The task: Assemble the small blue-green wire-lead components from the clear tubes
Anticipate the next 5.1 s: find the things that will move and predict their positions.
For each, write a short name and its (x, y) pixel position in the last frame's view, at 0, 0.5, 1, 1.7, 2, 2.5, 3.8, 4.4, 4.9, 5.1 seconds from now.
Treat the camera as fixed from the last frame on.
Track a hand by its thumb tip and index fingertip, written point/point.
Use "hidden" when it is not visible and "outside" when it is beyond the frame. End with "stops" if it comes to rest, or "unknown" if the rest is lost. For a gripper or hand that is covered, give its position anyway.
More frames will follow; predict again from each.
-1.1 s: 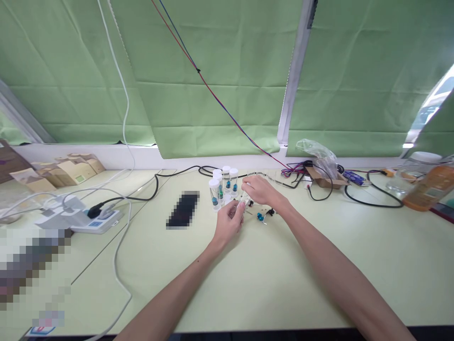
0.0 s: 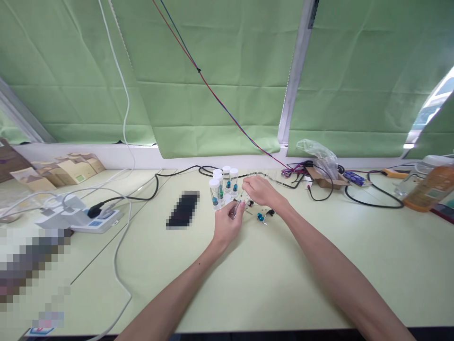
left hand: (244, 204)/(239, 219) (244, 205)/(238, 220) (241, 202)/(241, 213) (241, 201)/(242, 212) (241, 202)/(242, 213) (240, 201)/(242, 212) (236, 196)/(243, 206) (241, 199)/(243, 209) stops
right hand: (245, 184)/(251, 192) (246, 185)/(251, 193) (236, 189)/(240, 189) (238, 188)/(244, 190) (239, 188)/(243, 190) (238, 188)/(242, 190) (232, 189)/(232, 177) (236, 183)/(236, 186) stops

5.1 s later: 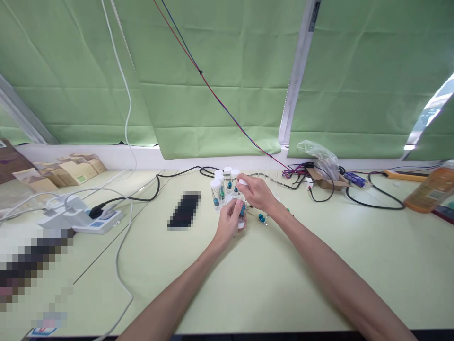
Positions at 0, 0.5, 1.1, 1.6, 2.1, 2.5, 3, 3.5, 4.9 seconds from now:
clear tube with blue-green component inside: (242, 199) (243, 200) (243, 189) (250, 183) (247, 185) stops
left hand: (242, 201)/(244, 211) (242, 201)/(244, 211) (245, 202)/(240, 195) (239, 205)/(237, 200) (239, 206)/(239, 201) (240, 207)/(240, 202) (240, 207)/(240, 203) (241, 207)/(242, 204) (261, 229)/(263, 234)
right hand: (239, 183)/(236, 185) (239, 184)/(237, 186) (239, 178)/(238, 175) (245, 178)/(244, 170) (247, 183)/(242, 175) (247, 183)/(242, 176) (247, 183)/(241, 175) (246, 185)/(241, 173) (251, 186)/(246, 187)

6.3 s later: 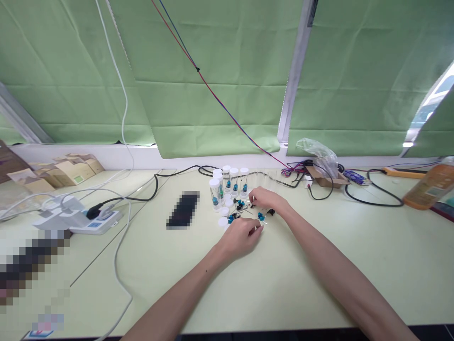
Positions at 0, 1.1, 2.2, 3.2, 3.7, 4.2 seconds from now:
left hand: (259, 228)/(250, 236) (259, 228)/(251, 237) (250, 216)/(254, 216) (251, 218)/(254, 219) (255, 223)/(258, 228) (256, 226)/(256, 235)
right hand: (256, 203)/(252, 206) (253, 202)/(251, 204) (260, 178)/(259, 172) (259, 179)/(260, 182) (257, 179)/(258, 179) (246, 197)/(243, 198)

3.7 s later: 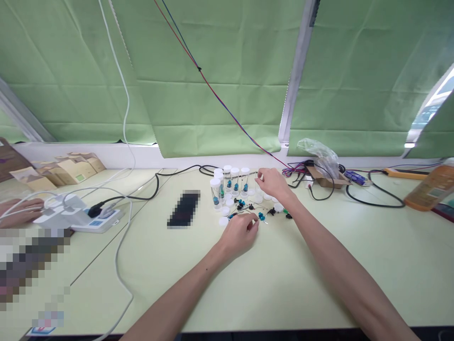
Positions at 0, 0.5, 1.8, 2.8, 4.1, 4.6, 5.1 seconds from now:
blue-green wire-lead component: (242, 203) (242, 203) hidden (248, 215) (233, 210) hidden hidden
left hand: (256, 223)/(259, 228) (257, 226)/(257, 235) (257, 224)/(257, 233) (249, 218)/(255, 213) (246, 203)/(244, 205) (242, 197)/(238, 200) (241, 196)/(238, 200)
right hand: (258, 178)/(259, 179) (246, 196)/(243, 198) (247, 199)/(244, 201) (251, 213)/(249, 213) (269, 209)/(262, 205) (270, 215)/(260, 209) (262, 211)/(258, 210)

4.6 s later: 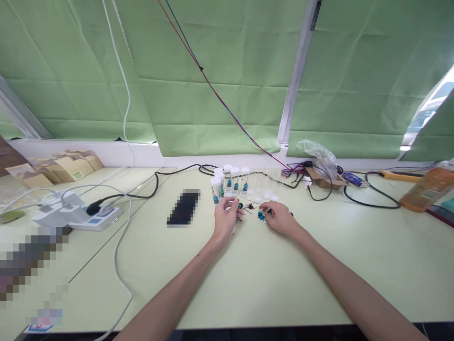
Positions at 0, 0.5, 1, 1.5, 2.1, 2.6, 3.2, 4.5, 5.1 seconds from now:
left hand: (241, 196)/(237, 200) (240, 196)/(237, 200) (241, 196)/(237, 201) (237, 195)/(234, 201) (238, 196)/(235, 201) (238, 196)/(235, 201) (240, 197)/(236, 202) (241, 198)/(237, 202) (251, 204)/(250, 207)
right hand: (268, 215)/(259, 209) (261, 211)/(256, 210) (261, 214)/(257, 211) (255, 217)/(248, 212) (252, 222)/(245, 213) (255, 217)/(248, 216) (252, 212)/(252, 212) (256, 208)/(256, 210) (253, 211)/(251, 215)

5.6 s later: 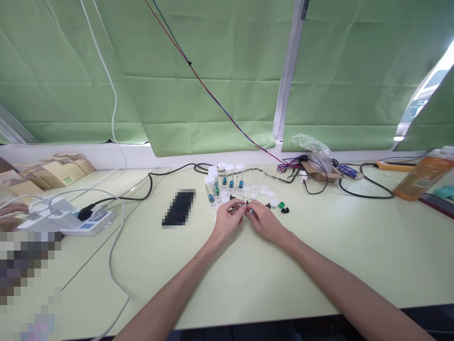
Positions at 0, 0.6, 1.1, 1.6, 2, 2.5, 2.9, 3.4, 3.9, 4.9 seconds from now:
blue-green wire-lead component: (235, 208) (240, 208) (244, 208) (246, 209) (246, 209) (246, 206) (246, 207) (250, 209) (250, 209) hidden
blue-green wire-lead component: (249, 210) hidden hidden (253, 213) (253, 213) (254, 210) (255, 210) (257, 210) (255, 209) (258, 214)
left hand: (249, 206)/(249, 208) (249, 204)/(249, 207) (249, 209)/(252, 208) (249, 210)/(252, 209) (250, 210)/(252, 209) (251, 209)/(250, 205) (249, 208)/(251, 206) (254, 211)/(256, 207) (255, 211)/(257, 206) (258, 217)/(263, 214)
right hand: (248, 211)/(246, 215) (251, 206)/(249, 208) (249, 207)/(249, 205) (250, 205)/(252, 208) (252, 204)/(253, 209) (258, 200)/(259, 205) (261, 200)/(258, 203) (267, 204)/(264, 207) (271, 203)/(270, 206) (275, 202)/(274, 200)

